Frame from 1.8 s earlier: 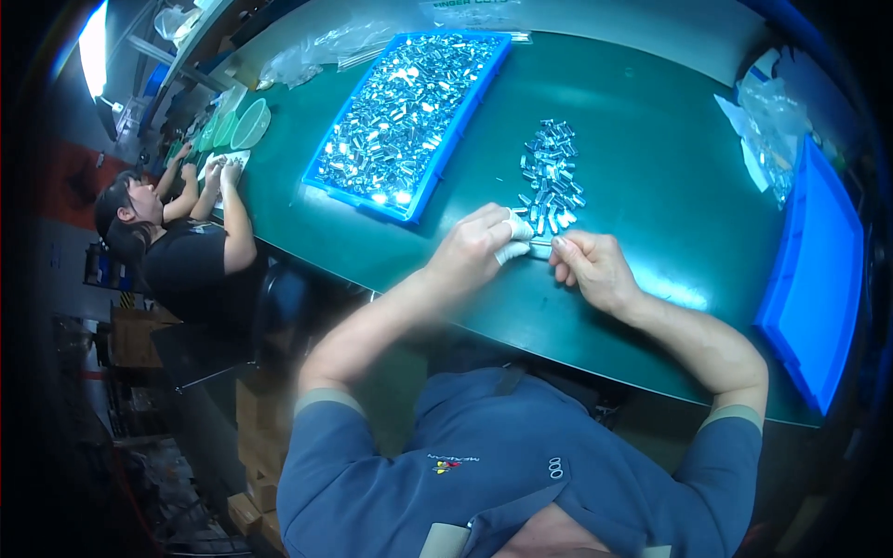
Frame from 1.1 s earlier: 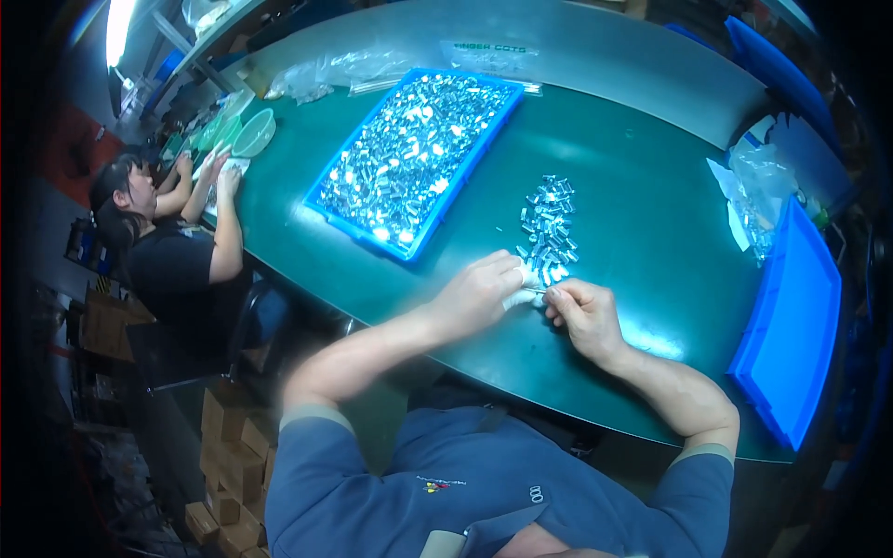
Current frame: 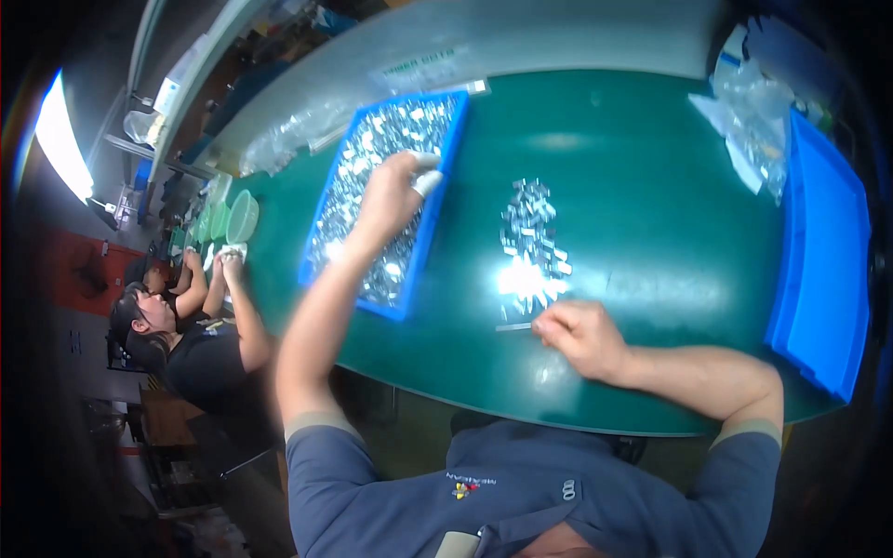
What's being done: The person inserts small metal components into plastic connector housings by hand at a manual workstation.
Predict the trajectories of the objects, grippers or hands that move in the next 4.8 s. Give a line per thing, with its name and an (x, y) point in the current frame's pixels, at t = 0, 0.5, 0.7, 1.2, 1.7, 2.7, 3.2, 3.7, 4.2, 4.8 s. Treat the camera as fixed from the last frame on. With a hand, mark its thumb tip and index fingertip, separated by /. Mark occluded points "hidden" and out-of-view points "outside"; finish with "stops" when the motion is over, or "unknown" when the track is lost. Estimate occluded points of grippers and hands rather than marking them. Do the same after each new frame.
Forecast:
thin metal rod: (515, 328) (516, 325) (523, 315) (548, 307) (557, 322) (568, 318) (558, 321) (536, 285) (533, 293) (538, 294)
left hand: (434, 177)/(432, 161) (498, 251)/(501, 234) (497, 249)/(497, 237) (523, 306)/(523, 292) (538, 330)/(541, 312) (548, 332)/(544, 310) (540, 326)/(539, 308) (475, 287)/(473, 272) (383, 131)/(380, 125) (512, 198)/(523, 184)
right hand: (539, 324)/(543, 333) (538, 325)/(542, 334) (547, 315)/(545, 321) (567, 298)/(565, 305) (565, 314)/(571, 333) (573, 312)/(580, 322) (563, 314)/(569, 332) (559, 289)/(558, 298) (552, 294)/(553, 303) (552, 292)/(554, 306)

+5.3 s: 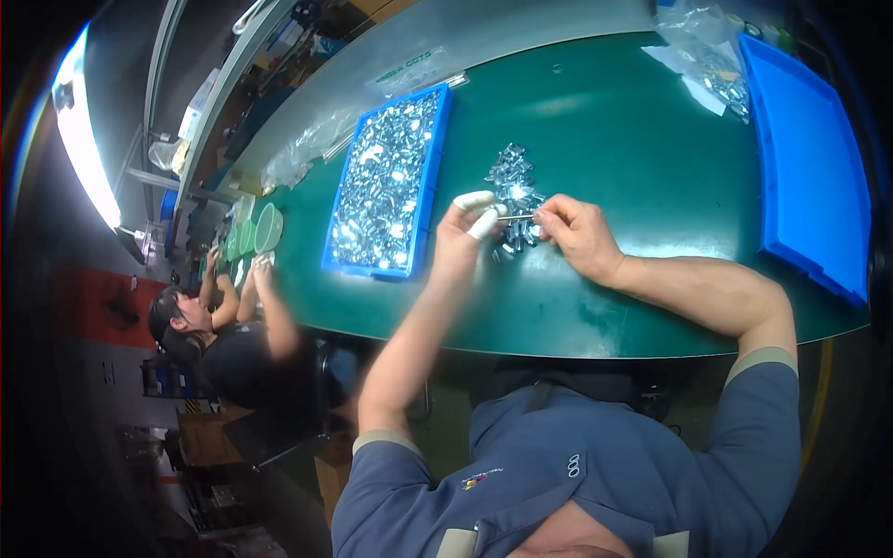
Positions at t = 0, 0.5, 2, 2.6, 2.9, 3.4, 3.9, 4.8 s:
thin metal rod: (518, 218) (521, 222) (532, 299) (530, 297) (524, 267) (508, 281) (504, 275) (530, 232)
small shiny metal sleeve: (498, 219) (506, 225) (520, 306) (521, 303) hidden hidden hidden hidden
left hand: (496, 213)/(489, 197) (493, 226)/(493, 218) (533, 305)/(528, 291) (530, 309)/(525, 294) (472, 262)/(467, 253) (425, 116)/(421, 108) (494, 164)/(495, 155) (501, 233)/(498, 220)
right hand: (538, 214)/(539, 224) (539, 216)/(542, 227) (541, 291)/(542, 290) (538, 289)/(542, 289) (542, 266)/(551, 277) (527, 272)/(536, 277) (523, 267)/(541, 275) (544, 227)/(548, 236)

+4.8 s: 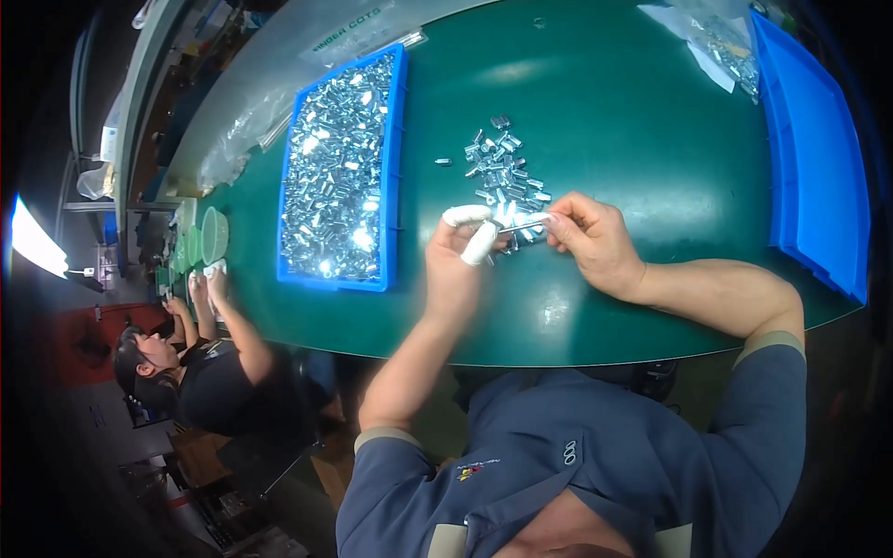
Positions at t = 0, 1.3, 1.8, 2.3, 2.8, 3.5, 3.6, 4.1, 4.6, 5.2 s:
thin metal rod: (527, 225) (551, 244) (543, 232) (538, 230) (535, 225) (535, 199) (542, 142) (529, 139) (541, 122) (538, 121)
small shiny metal sleeve: (497, 230) (531, 251) (530, 238) (522, 238) (524, 227) hidden hidden hidden hidden hidden
left hand: (493, 227)/(486, 210) (531, 255)/(523, 250) (527, 243)/(535, 235) (540, 244)/(534, 224) (532, 236)/(534, 221) (514, 212)/(507, 198) (472, 167)/(463, 154) (378, 72)/(366, 67) (497, 130)/(499, 114) (496, 123)/(504, 111)
right hand: (545, 219)/(548, 227) (560, 241)/(564, 245) (555, 225)/(560, 227) (544, 223)/(554, 231) (545, 227)/(543, 217) (552, 180)/(562, 208) (571, 139)/(573, 169) (558, 129)/(563, 160) (569, 115)/(570, 148) (565, 115)/(563, 146)

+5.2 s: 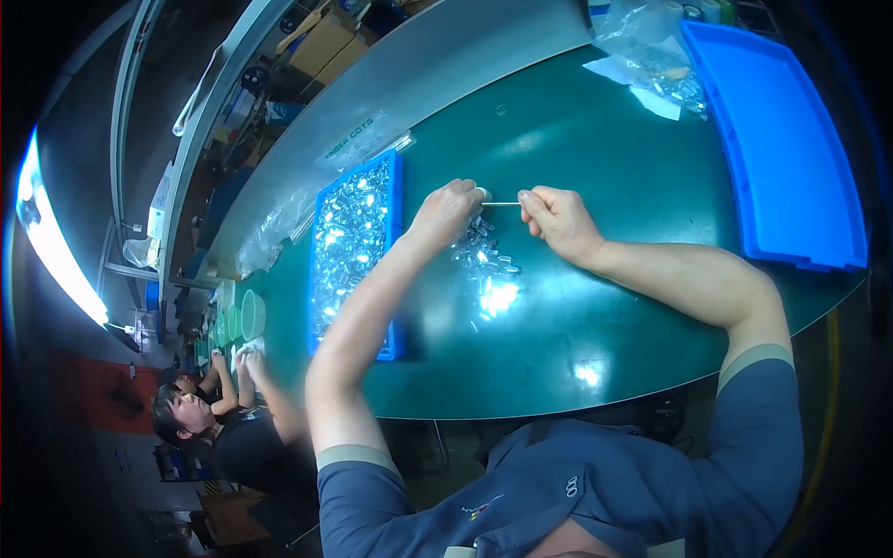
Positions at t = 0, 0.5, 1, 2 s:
thin metal rod: (502, 204) (499, 204) (509, 206) (520, 221)
left hand: (477, 209)/(483, 198) (473, 204)/(473, 200) (483, 209)/(481, 204) (512, 225)/(510, 221)
right hand: (522, 194)/(529, 221) (520, 198)/(526, 222) (522, 202)/(527, 214) (523, 212)/(537, 240)

